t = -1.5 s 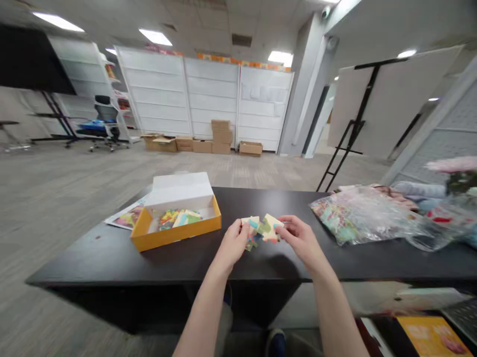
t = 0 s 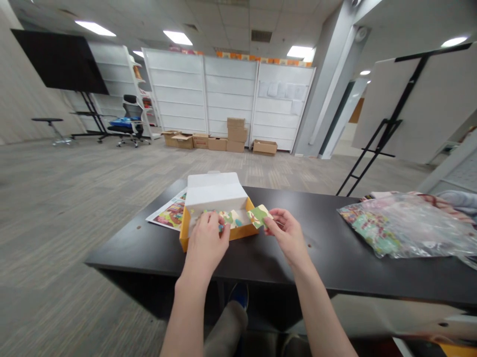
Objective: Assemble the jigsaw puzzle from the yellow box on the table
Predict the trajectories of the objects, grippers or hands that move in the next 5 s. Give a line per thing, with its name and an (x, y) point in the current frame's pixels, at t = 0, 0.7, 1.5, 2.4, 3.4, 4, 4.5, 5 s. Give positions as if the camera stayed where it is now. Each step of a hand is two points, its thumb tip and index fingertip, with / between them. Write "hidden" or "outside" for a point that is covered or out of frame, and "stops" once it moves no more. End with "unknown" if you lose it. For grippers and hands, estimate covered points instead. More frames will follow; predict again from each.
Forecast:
yellow puzzle box with white lid: (218, 214) (227, 217) (253, 218) (253, 214) (250, 210) stops
green and cream puzzle piece: (259, 215) (280, 215) stops
left hand: (225, 223)/(223, 225) (227, 237)/(228, 239) (257, 234)/(260, 232) (260, 241)/(263, 236) (256, 234)/(254, 229) (256, 229)/(257, 224) (256, 209)/(254, 208) (262, 219)/(256, 210)
right hand: (265, 217)/(269, 215) (259, 242)/(255, 229) (284, 233)/(283, 230) (285, 239)/(283, 230) (280, 233)/(278, 227) (280, 228)/(279, 224) (277, 211)/(277, 205) (273, 208)/(270, 208)

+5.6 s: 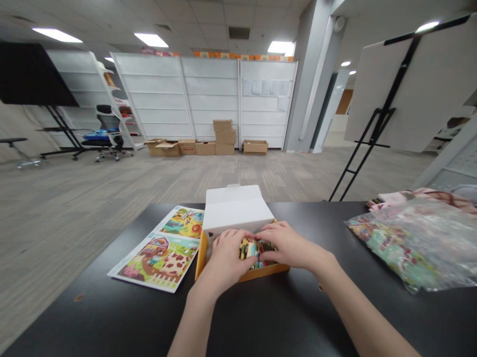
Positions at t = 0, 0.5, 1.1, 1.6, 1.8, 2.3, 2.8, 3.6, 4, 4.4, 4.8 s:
yellow puzzle box with white lid: (240, 238) (240, 238) (243, 236) (259, 225) (260, 225) (251, 219) (253, 221) (263, 225) (252, 218) stops
green and cream puzzle piece: hidden hidden (280, 242) (291, 228) (295, 228) (271, 262) (260, 277) stops
cream, blue and red puzzle section: hidden hidden hidden (267, 237) (267, 237) (267, 237) (267, 237) (276, 233) (283, 245) (290, 268) (290, 268)
left hand: (252, 255)/(253, 240) (251, 254)/(252, 239) (251, 241)/(250, 238) (238, 253)/(238, 248) (234, 250)/(236, 247) (230, 240)/(235, 239) (230, 243)/(235, 242) (236, 245)/(243, 243) (230, 240)/(238, 237) stops
right hand: (259, 257)/(253, 248) (262, 253)/(259, 234) (275, 250)/(272, 241) (287, 228)/(287, 223) (291, 227)/(291, 219) (272, 253)/(271, 245) (274, 222)/(273, 224) (278, 229)/(283, 230) (276, 237)/(279, 234) (275, 235)/(276, 238) (268, 217)/(265, 214)

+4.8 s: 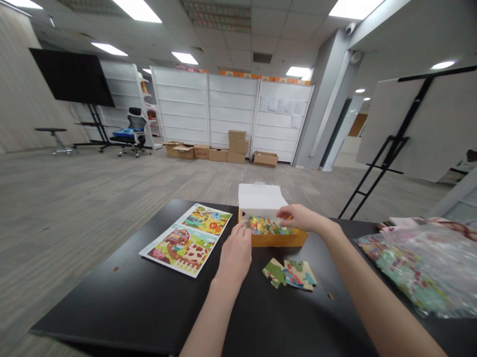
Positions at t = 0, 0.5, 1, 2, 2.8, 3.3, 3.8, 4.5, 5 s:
green and blue puzzle section: hidden (275, 228) (277, 227) (268, 268) (268, 268) (268, 268) (268, 268) hidden hidden
yellow multicolored bunch of puzzle pieces: hidden hidden hidden hidden (275, 230) (274, 229) (274, 229) (272, 265) (269, 269)
right hand: (282, 224)/(279, 221) (286, 233)/(277, 224) (288, 232)/(282, 227) (276, 238)/(270, 237) (288, 232)/(283, 227) (285, 234)/(280, 228) (284, 233)/(277, 226) (274, 268)/(271, 253) (279, 225)/(272, 222)

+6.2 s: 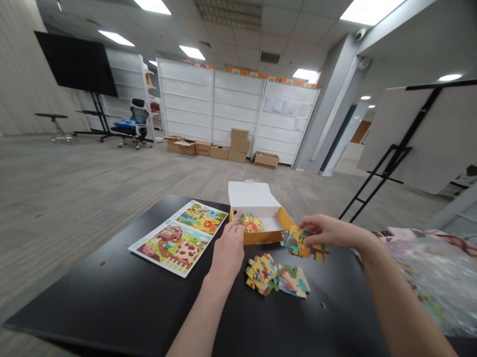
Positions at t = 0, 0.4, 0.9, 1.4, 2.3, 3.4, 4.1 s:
long yellow and teal puzzle section: (303, 243) (316, 269) (321, 276) stops
orange lion puzzle section: (251, 226) (251, 226) (251, 226) (256, 226) (263, 228) (278, 206) (284, 258)
right hand: (301, 245)/(298, 237) (316, 268)/(316, 264) (289, 226)/(291, 231) (262, 235)/(256, 224) (269, 225)/(270, 222) (279, 209)/(281, 201) (290, 253)/(289, 248)

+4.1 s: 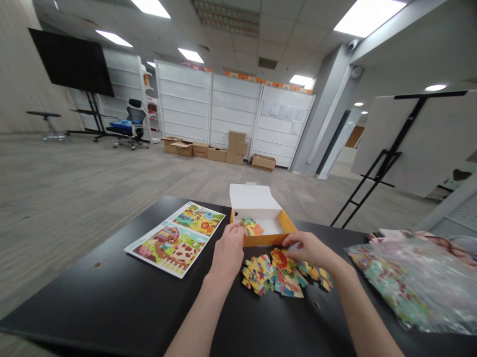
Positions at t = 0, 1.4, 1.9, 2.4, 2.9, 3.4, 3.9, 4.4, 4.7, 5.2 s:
yellow puzzle box with white lid: (259, 220) (269, 217) (267, 218) (259, 200) (204, 189) (178, 208) (180, 223) stops
yellow and green handful of puzzle pieces: (251, 227) (252, 226) (252, 224) (289, 237) (287, 236) (280, 245) (281, 240) (279, 236) (268, 238) (264, 240)
left hand: (238, 240)/(247, 240) (243, 243)/(252, 245) (242, 243)/(251, 242) (234, 234)/(243, 237) (185, 227)/(188, 224) (143, 245)/(146, 241) (141, 253)/(147, 248) (204, 233)/(203, 230) (263, 250)/(255, 222) (261, 246)/(256, 232)
right hand: (287, 253)/(286, 249) (253, 239)/(250, 221) (257, 232)/(256, 222) (291, 243)/(292, 229) (286, 237)/(286, 230) (279, 244)/(278, 237) (280, 240)/(279, 232) (277, 236)/(280, 229) (266, 237)/(268, 230) (263, 239)/(263, 234)

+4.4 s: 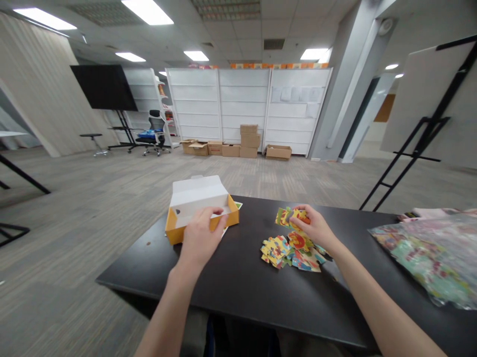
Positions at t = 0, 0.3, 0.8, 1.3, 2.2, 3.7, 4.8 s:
yellow and green handful of puzzle pieces: (291, 217) (278, 217) (275, 221) (288, 217) (288, 232) hidden hidden
green and teal puzzle piece: hidden hidden (261, 222) (259, 226) (258, 232) hidden (254, 235)
yellow and orange puzzle piece: hidden hidden hidden hidden hidden (278, 231) (342, 257)
left hand: (223, 216)/(222, 214) (277, 229)/(268, 205) (274, 227)/(270, 215) (265, 229)/(261, 219) (254, 229)/(252, 220) (282, 242)/(275, 221) (298, 274)/(290, 241)
right hand: (290, 219)/(293, 212) (279, 218)/(280, 213) (276, 220)/(277, 217) (287, 212)/(289, 212) (285, 228)/(287, 229) (277, 222)/(276, 211) (344, 244)/(340, 245)

